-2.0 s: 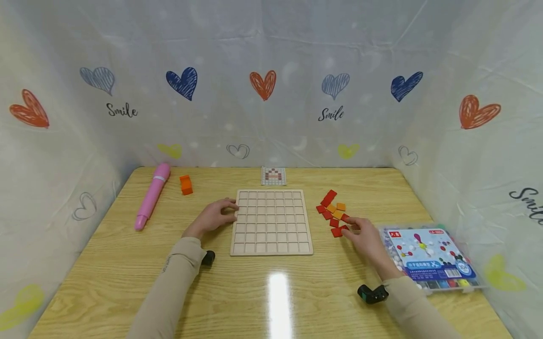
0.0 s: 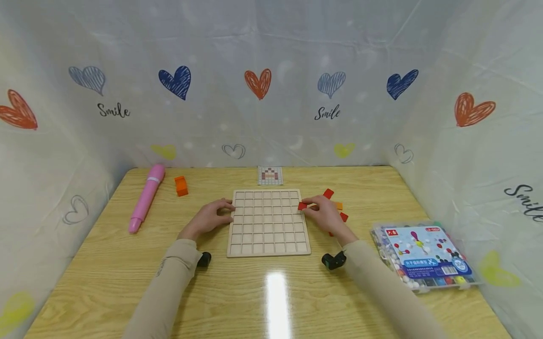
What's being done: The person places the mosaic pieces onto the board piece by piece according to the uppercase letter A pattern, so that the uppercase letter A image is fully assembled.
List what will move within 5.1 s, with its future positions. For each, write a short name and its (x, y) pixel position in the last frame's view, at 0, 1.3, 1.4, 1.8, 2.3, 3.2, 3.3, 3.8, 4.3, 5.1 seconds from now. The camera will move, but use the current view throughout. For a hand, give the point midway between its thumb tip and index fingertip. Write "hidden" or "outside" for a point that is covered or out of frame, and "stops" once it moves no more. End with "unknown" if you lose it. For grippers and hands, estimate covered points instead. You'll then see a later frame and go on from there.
red square mosaic tile: (302, 205) (267, 194) stops
right hand: (300, 206) (266, 193) (265, 194) (265, 194) (273, 196) (335, 227) (337, 229) (336, 231) (334, 231) (331, 236)

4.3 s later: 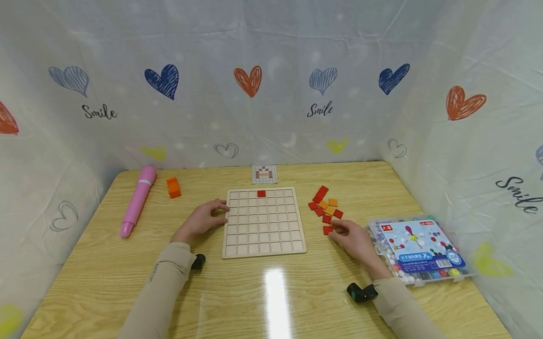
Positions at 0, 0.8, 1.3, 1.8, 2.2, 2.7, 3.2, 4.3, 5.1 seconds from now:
red square mosaic tile: (327, 230) (327, 232) (314, 220) (273, 203) (257, 201) (251, 201) stops
right hand: (329, 229) (326, 233) (313, 221) (272, 203) (255, 200) (250, 201) (249, 201) (336, 214) (337, 212)

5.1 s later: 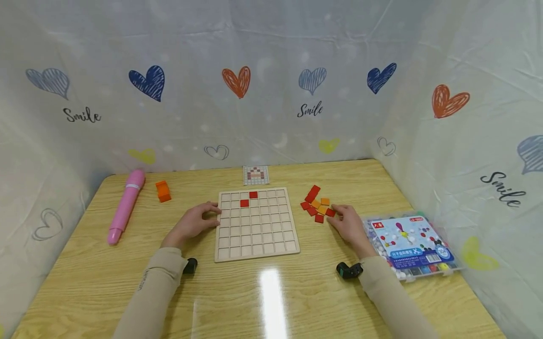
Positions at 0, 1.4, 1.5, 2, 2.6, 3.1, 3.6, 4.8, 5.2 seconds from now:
red square mosaic tile: (331, 213) (332, 205) (326, 202) (287, 195) (265, 201) stops
right hand: (329, 211) (327, 205) (323, 203) (284, 196) (263, 201) (262, 201) (261, 201) (287, 217) (314, 222)

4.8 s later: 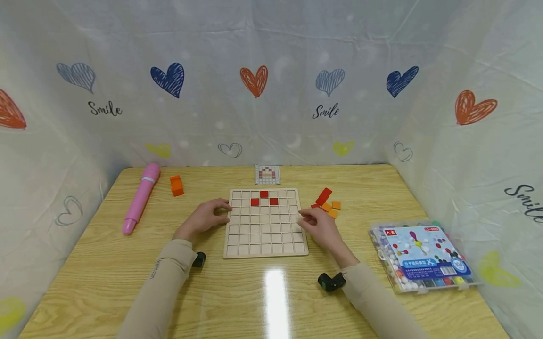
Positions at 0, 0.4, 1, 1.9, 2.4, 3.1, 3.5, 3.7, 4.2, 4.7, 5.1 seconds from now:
red square mosaic tile: (330, 221) (330, 221) (330, 221) (326, 222) (322, 226) (321, 225) (305, 215) (294, 207) (259, 208) (247, 210) (244, 210)
right hand: (297, 218) (324, 225) (333, 223) (329, 224) (322, 227) (320, 226) (303, 217) (291, 209) (259, 208) (246, 209) (244, 209)

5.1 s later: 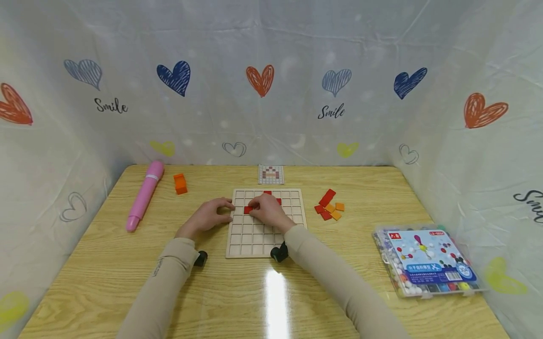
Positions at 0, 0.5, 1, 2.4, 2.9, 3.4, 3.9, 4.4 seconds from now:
right hand: (247, 209) (247, 210) (265, 213) (329, 216) (325, 215) (323, 220) (323, 223) (319, 218)

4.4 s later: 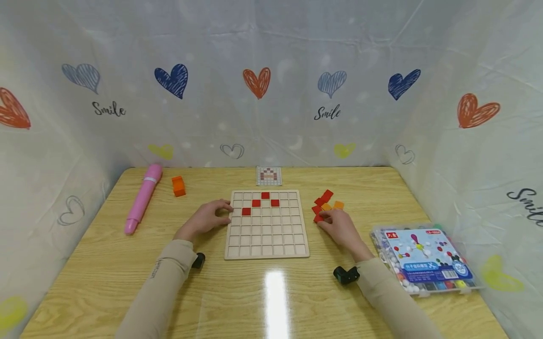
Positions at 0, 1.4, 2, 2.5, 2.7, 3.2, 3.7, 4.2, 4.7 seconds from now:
red square mosaic tile: (318, 218) (258, 216) (245, 219) stops
right hand: (316, 219) (255, 216) (243, 220) (244, 221) (243, 221) (244, 220) (268, 214) (312, 214) (322, 211)

